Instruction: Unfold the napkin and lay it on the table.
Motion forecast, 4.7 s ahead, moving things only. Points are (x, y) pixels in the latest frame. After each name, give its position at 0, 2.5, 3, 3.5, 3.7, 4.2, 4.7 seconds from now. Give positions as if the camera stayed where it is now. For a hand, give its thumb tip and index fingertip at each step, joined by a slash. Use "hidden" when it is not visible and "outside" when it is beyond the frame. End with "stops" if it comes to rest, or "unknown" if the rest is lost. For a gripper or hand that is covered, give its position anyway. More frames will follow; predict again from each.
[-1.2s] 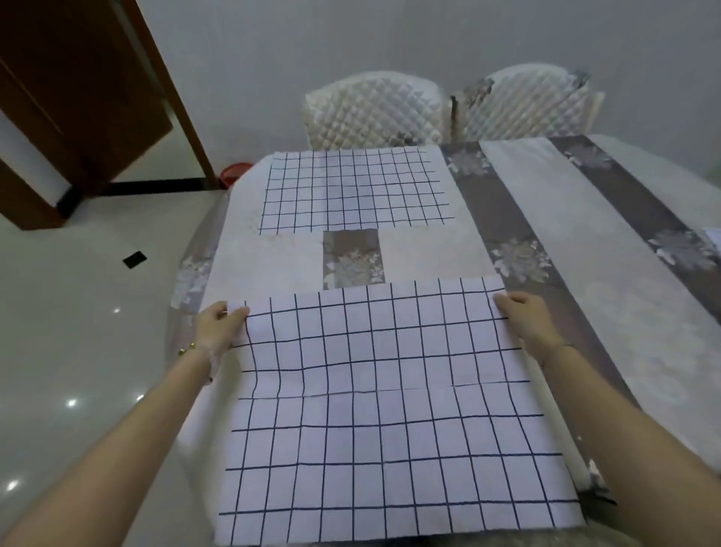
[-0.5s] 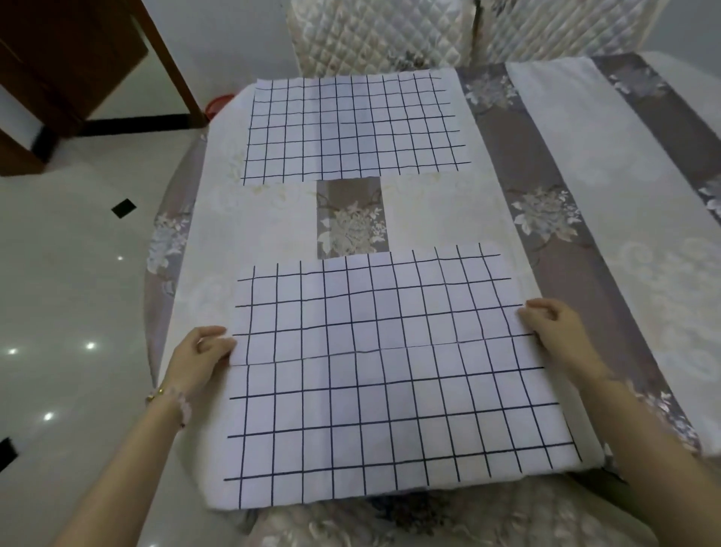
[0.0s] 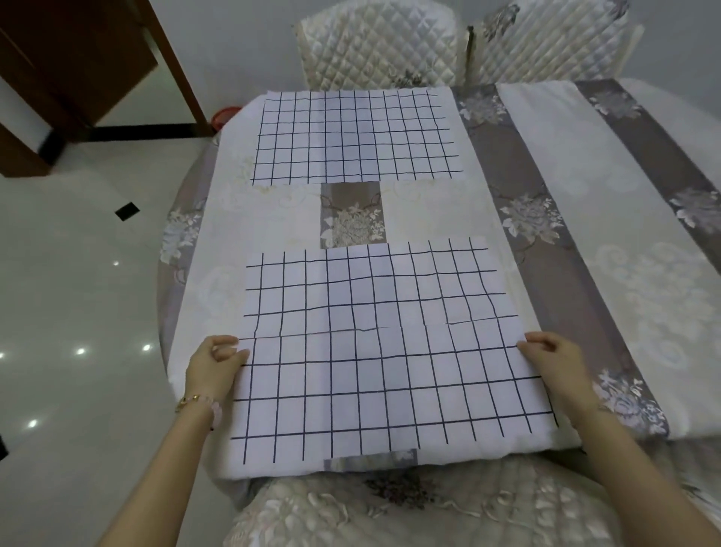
white napkin with black grid: (383, 344) hidden hidden (633, 285) stops

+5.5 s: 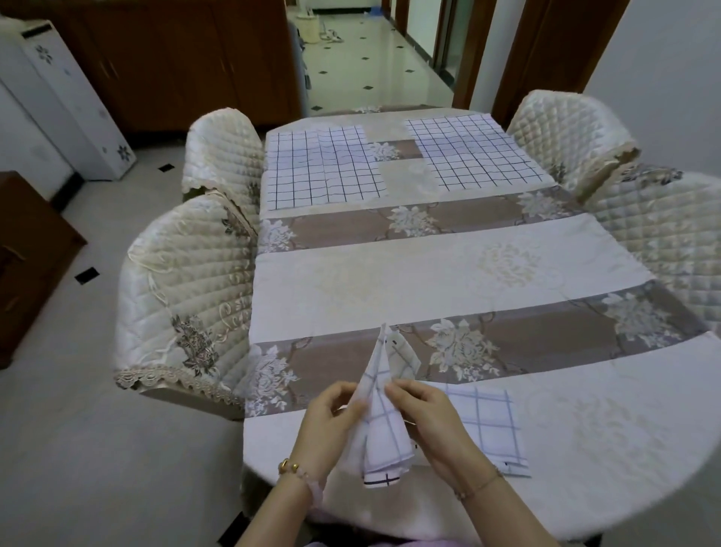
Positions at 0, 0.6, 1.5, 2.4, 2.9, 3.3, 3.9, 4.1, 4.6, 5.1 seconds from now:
white napkin with black grid: (383, 408) (355, 392) (360, 394) (401, 359) (374, 390) (374, 385) (365, 393) (370, 397) (374, 324) (360, 336)
left hand: (366, 400)/(372, 395) (287, 393)/(286, 384) (327, 377)/(328, 381) (285, 327)/(289, 334) (283, 326)/(277, 342) (394, 424)/(401, 394) (419, 418)/(428, 409) (385, 377)/(395, 382) (271, 252)/(264, 268) (257, 291)/(253, 301)
right hand: (382, 387)/(372, 391) (428, 383)/(419, 385) (344, 422)/(345, 395) (505, 315)/(502, 329) (471, 381)/(468, 379) (479, 436)/(483, 440) (460, 411)/(470, 436) (481, 407)/(475, 416) (544, 308)/(533, 313) (464, 346)/(454, 350)

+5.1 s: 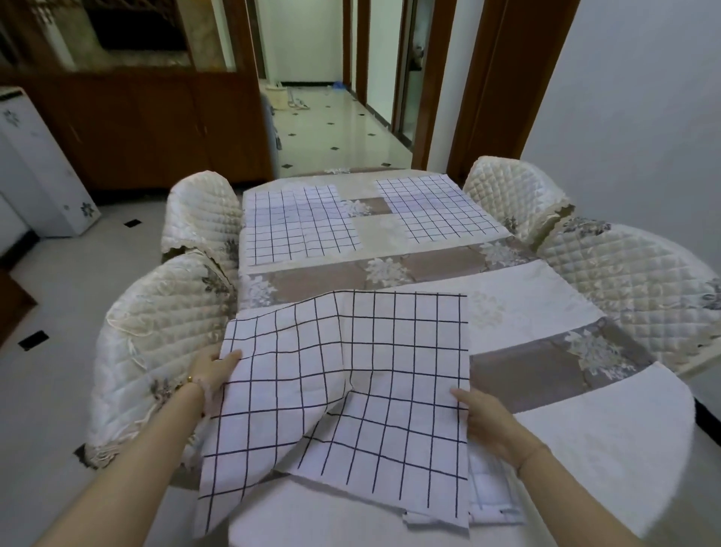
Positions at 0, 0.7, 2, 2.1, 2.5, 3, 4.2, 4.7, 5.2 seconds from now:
white napkin with black grid: (347, 389) (354, 410) (72, 449) (73, 442) (137, 339) (253, 283) (322, 338) stops
left hand: (243, 350)/(237, 359) (240, 386)/(239, 367) outside outside outside (180, 202)/(187, 189) (279, 278)/(287, 272) stops
right hand: (448, 391)/(439, 396) (473, 382)/(468, 366) (208, 364)/(194, 355) (208, 360)/(199, 351) (244, 277)/(244, 268) (349, 309)/(345, 300) (282, 457)/(307, 470) (277, 474)/(303, 483) (273, 475)/(300, 488)

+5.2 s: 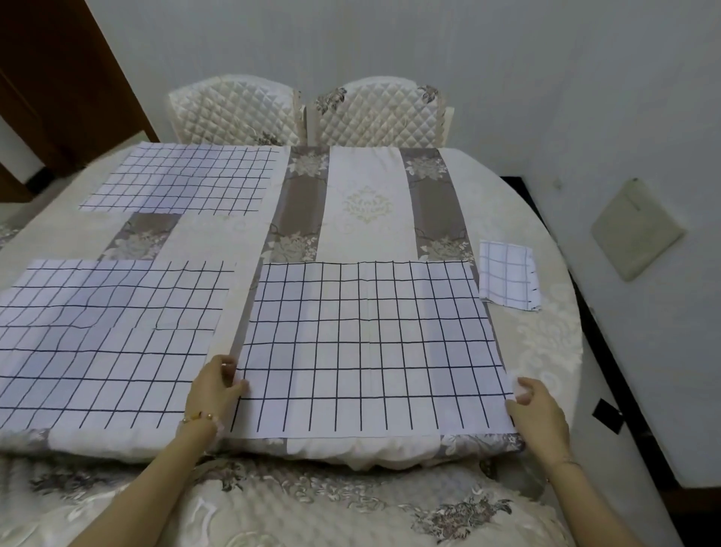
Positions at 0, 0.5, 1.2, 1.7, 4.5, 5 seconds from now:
left hand: (245, 381)/(237, 366) (364, 382)/(376, 358) (326, 339)/(319, 313) (350, 374)/(338, 370) unknown
right hand: (512, 401)/(518, 380) (406, 377)/(400, 352) (409, 390)/(400, 365) (440, 304)/(436, 284) unknown

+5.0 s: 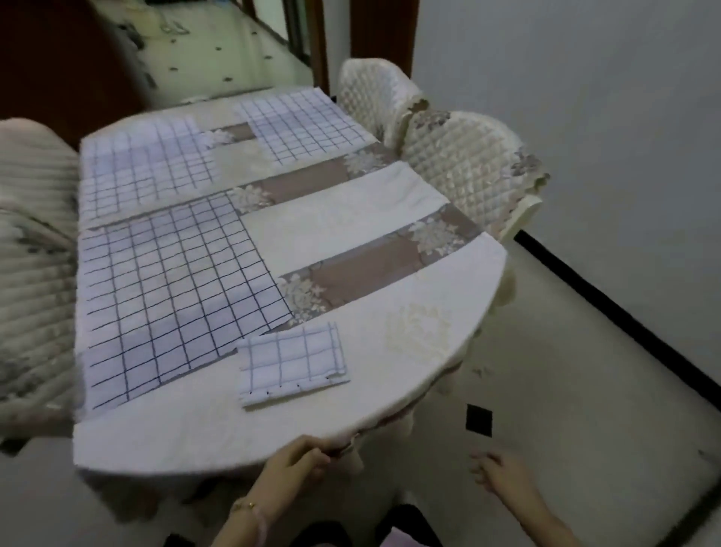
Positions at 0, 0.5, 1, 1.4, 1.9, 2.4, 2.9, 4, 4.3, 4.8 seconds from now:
white napkin with black grid: (293, 362) (293, 362) (310, 361) (340, 347) (332, 368) (324, 368) (315, 383) (315, 340) (307, 358) (319, 373)

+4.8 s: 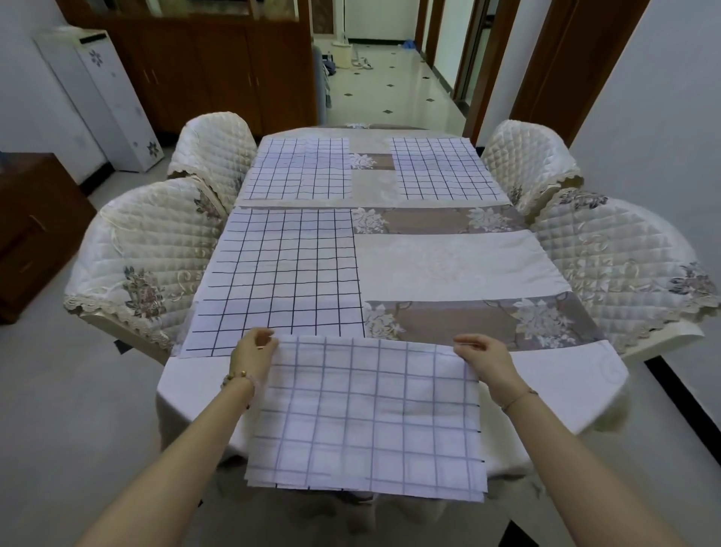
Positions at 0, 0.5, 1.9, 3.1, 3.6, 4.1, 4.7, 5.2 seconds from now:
white napkin with black grid: (370, 412) (374, 414) (372, 414) (374, 414) (483, 500) outside outside outside
left hand: (276, 339)/(275, 335) (327, 443)/(328, 413) (333, 480)/(331, 485) (239, 375)/(239, 380) (397, 394)/(399, 377) (615, 479)/(620, 472) outside outside
right hand: (456, 349)/(454, 343) (453, 382)/(451, 367) (367, 450)/(367, 455) (556, 371)/(547, 373) outside outside outside outside

